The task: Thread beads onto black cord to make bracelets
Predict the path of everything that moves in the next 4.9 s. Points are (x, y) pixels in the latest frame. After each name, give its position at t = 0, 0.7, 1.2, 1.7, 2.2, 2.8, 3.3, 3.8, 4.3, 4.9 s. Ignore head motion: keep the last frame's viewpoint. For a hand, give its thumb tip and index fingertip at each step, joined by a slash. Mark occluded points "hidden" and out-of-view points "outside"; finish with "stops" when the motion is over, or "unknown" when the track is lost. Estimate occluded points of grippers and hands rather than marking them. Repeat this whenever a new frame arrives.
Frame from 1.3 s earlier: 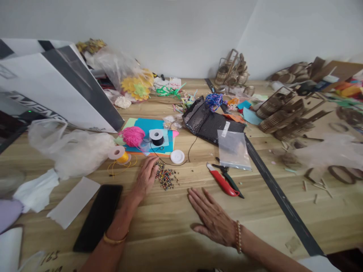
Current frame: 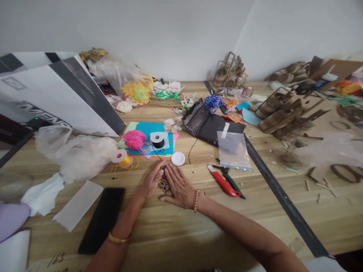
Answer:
flat white round spool: (178, 159) (178, 159) (178, 159) (178, 159) (178, 159) (178, 159) (185, 170) (187, 164) (185, 157) (184, 152)
left hand: (163, 170)/(167, 162) (162, 171)/(165, 163) (161, 170)/(165, 163) (161, 170)/(165, 162) (161, 170)/(165, 163) (162, 170)/(166, 163) (177, 177)/(182, 171) (185, 171)/(186, 172) (183, 166)/(184, 166) (183, 160)/(184, 160)
right hand: (159, 202)/(165, 171) (194, 173)/(192, 174) (198, 172)/(196, 174) (165, 184)/(164, 184) (193, 167)/(193, 167) (213, 187)/(213, 191) (210, 187)/(210, 189) (212, 190)/(213, 194) (198, 180)/(198, 167) (185, 194)/(185, 170)

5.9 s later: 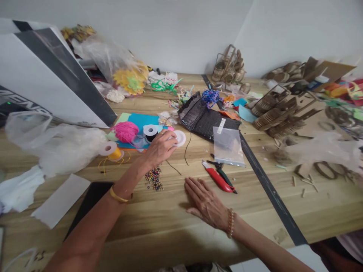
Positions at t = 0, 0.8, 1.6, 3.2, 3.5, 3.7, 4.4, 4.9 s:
flat white round spool: (179, 138) (190, 137) (188, 140) (180, 147) stops
left hand: (177, 146)/(179, 146) (185, 145)/(187, 146) (184, 149)/(185, 148) (177, 153)/(179, 154) unknown
right hand: (186, 212)/(184, 186) (190, 245)/(187, 203) (196, 231)/(192, 198) (183, 186)/(184, 195) (184, 181)/(180, 185) (183, 180)/(177, 182) (177, 183)/(165, 188) (186, 160)/(185, 151)

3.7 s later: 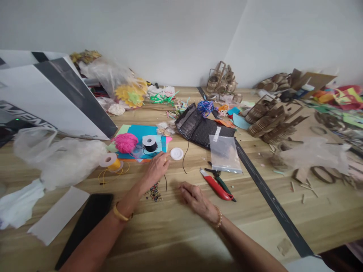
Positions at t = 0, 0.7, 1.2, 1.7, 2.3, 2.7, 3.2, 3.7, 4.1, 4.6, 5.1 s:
flat white round spool: (177, 153) (177, 153) (177, 153) (177, 153) (165, 152) (174, 149) stops
loose piece of black cord: (184, 157) (184, 157) (184, 157) (184, 157) (184, 157) (184, 157) (184, 157) (184, 157) (177, 152) (163, 130) hidden
left hand: (170, 160)/(173, 158) (174, 177)/(172, 179) (174, 178)/(169, 181) (173, 191)/(167, 195) (177, 200)/(171, 206) (171, 202)/(165, 208) (177, 210)/(176, 197) (183, 220)/(184, 217) (182, 217)/(182, 218) (180, 215)/(182, 218) (183, 218)/(186, 220)
right hand: (181, 189)/(176, 191) (174, 192)/(163, 198) (184, 169)/(182, 159) (181, 152)/(179, 146) (164, 158)/(165, 149) (177, 150)/(176, 143) (191, 168)/(190, 169) (189, 159)/(188, 160) (189, 147)/(186, 148) (169, 134)/(167, 131) (190, 168)/(188, 169)

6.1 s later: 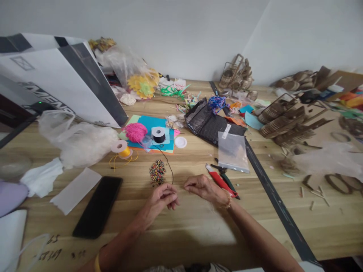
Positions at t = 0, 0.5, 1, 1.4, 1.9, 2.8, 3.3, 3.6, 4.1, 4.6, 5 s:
thin clear beading thread: (181, 188) (180, 188) (172, 192) (170, 187) (168, 182) stops
left hand: (179, 196)/(177, 195) (178, 198)/(172, 203) (171, 195)/(171, 200) (166, 190)/(168, 192) (167, 183)/(165, 187) (166, 184)/(166, 188) (165, 183)/(166, 187) (164, 183)/(166, 187) (163, 181)/(165, 184) (165, 189)/(166, 192) (165, 185)/(167, 188)
right hand: (185, 189)/(184, 192) (189, 180)/(187, 185) (182, 194)/(170, 188) (172, 188)/(169, 191) (169, 183)/(170, 186) (172, 184)/(168, 178) (165, 185)/(168, 186) (166, 184)/(169, 185) (167, 183)/(169, 185) (169, 182)/(170, 186) (169, 180)/(171, 183)

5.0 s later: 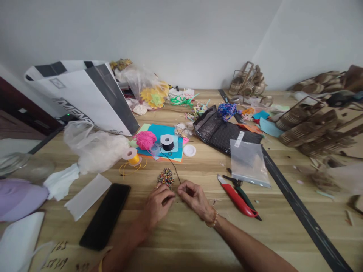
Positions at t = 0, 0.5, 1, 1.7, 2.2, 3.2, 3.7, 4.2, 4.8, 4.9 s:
left hand: (173, 196)/(175, 200) (173, 192)/(172, 191) (173, 192)/(172, 191) (173, 193)/(173, 192) (173, 196)/(173, 196) (173, 196)/(173, 194) stops

